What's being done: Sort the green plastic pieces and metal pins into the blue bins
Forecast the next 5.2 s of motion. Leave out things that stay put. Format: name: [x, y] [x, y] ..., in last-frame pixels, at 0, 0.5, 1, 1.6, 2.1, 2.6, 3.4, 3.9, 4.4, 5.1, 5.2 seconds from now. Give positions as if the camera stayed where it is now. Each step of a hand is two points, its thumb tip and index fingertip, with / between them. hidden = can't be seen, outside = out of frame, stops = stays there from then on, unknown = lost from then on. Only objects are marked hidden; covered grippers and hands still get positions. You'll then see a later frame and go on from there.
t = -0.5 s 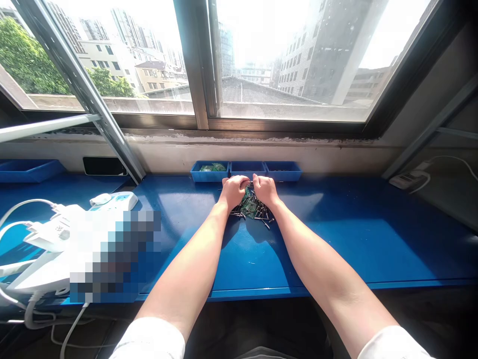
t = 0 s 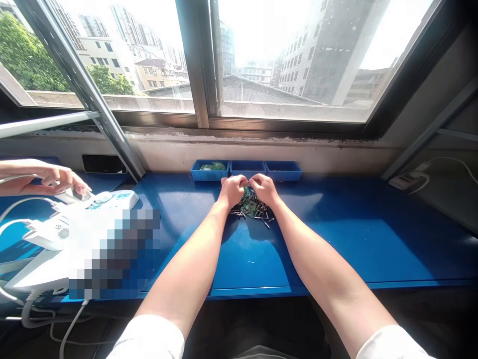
left hand: [245, 181]/[250, 183] [243, 182]/[249, 182] [244, 181]/[249, 183] [234, 181]/[238, 174] [233, 181]/[237, 176] [232, 183]/[235, 178] [230, 180]/[234, 176] [225, 177]/[225, 180] [223, 185]/[224, 184] [232, 180]/[233, 182] [236, 180]/[239, 182]
right hand: [251, 180]/[249, 183] [250, 177]/[250, 179] [253, 178]/[250, 179] [267, 176]/[270, 166] [270, 178]/[278, 165] [267, 179]/[275, 165] [263, 181]/[266, 169] [251, 185]/[250, 183] [252, 182]/[251, 182] [250, 184]/[249, 177] [249, 184]/[247, 178]

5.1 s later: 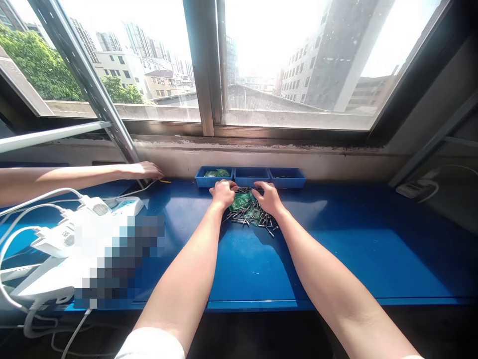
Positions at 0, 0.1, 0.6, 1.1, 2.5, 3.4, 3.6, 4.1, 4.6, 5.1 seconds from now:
small bunch of metal pins: hidden hidden [251, 188] [251, 188] [265, 177] hidden hidden hidden hidden hidden
left hand: [236, 186]/[237, 189] [240, 187]/[243, 189] [247, 186]/[250, 190] [247, 188]/[250, 189] [235, 187]/[237, 183] [226, 189]/[227, 183] [226, 190]/[226, 184] [232, 192]/[233, 187] [236, 189]/[238, 187] [252, 192]/[257, 190]
right hand: [254, 190]/[253, 184] [253, 191]/[251, 185] [256, 189]/[251, 189] [255, 189]/[253, 187] [269, 184]/[267, 179] [274, 186]/[283, 171] [271, 186]/[271, 176] [258, 195]/[256, 192] [257, 193]/[255, 195] [254, 188]/[253, 184]

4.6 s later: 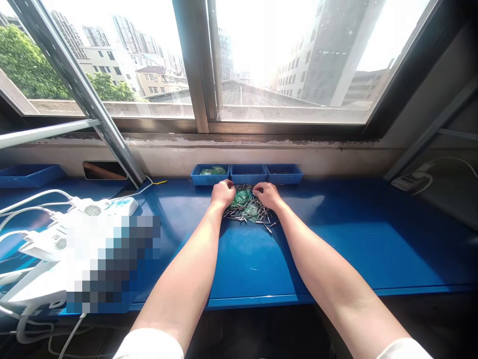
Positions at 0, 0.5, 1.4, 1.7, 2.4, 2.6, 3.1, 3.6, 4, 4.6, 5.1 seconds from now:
metal pin: hidden hidden hidden hidden hidden hidden hidden [249, 186] [248, 185] [262, 172] hidden
left hand: [233, 187]/[235, 184] [249, 189]/[254, 187] [248, 185]/[250, 186] [241, 184]/[241, 179] [219, 189]/[219, 185] [223, 192]/[224, 189] [229, 183]/[229, 185] [246, 183]/[249, 186] [242, 185]/[247, 187] [233, 182]/[234, 177] [227, 184]/[228, 180]
right hand: [254, 190]/[252, 192] [251, 186]/[250, 181] [252, 184]/[250, 184] [257, 183]/[255, 178] [259, 188]/[260, 173] [262, 186]/[263, 172] [260, 185]/[261, 175] [251, 185]/[251, 191] [250, 184]/[250, 189] [266, 179]/[265, 172] [275, 180]/[278, 169]

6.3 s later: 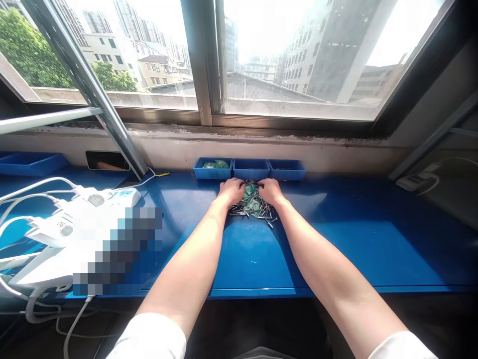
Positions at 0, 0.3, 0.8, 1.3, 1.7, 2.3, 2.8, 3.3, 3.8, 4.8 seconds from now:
right hand: [260, 187]/[256, 185] [259, 187]/[253, 185] [258, 182]/[254, 180] [254, 178]/[251, 178] [254, 178]/[253, 179] [260, 181]/[263, 165] [261, 181]/[256, 178] [257, 185]/[253, 186] [259, 188]/[257, 187] [259, 182]/[258, 183]

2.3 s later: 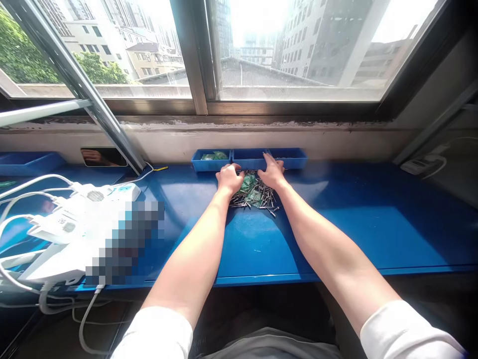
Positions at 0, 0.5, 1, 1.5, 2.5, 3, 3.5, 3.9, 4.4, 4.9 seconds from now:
left hand: [242, 171]/[241, 169] [246, 173]/[244, 169] [249, 177]/[245, 171] [249, 177]/[246, 172] [249, 178]/[246, 171] [247, 174]/[245, 167] [245, 170]/[250, 171] [248, 170]/[251, 171] [241, 167]/[243, 163] [233, 171]/[234, 167]
right hand: [260, 171]/[262, 154] [261, 170]/[256, 168] [257, 175]/[253, 176] [259, 177]/[257, 177] [259, 171]/[258, 173] [254, 169]/[249, 169] [250, 171]/[250, 170] [252, 172]/[251, 169] [257, 168]/[254, 165] [272, 169]/[277, 153]

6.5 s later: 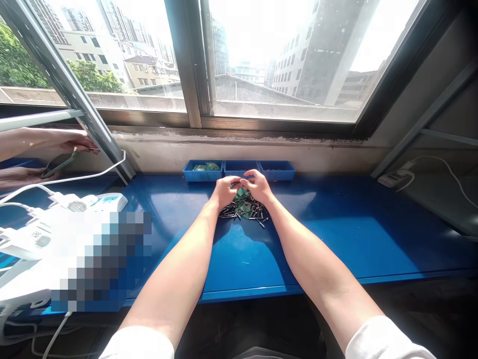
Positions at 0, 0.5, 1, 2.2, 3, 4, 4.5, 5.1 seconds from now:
left hand: [242, 184]/[246, 181] [237, 182]/[241, 183] [236, 182]/[240, 185] [227, 183]/[226, 180] [228, 182]/[229, 181] [230, 185]/[230, 191] [227, 179]/[229, 181] [236, 179]/[238, 182]
right hand: [240, 181]/[243, 176] [243, 180]/[244, 180] [245, 180]/[244, 180] [239, 191]/[242, 185] [246, 186]/[243, 184] [248, 186]/[244, 184] [245, 181]/[244, 174] [247, 178]/[245, 184]

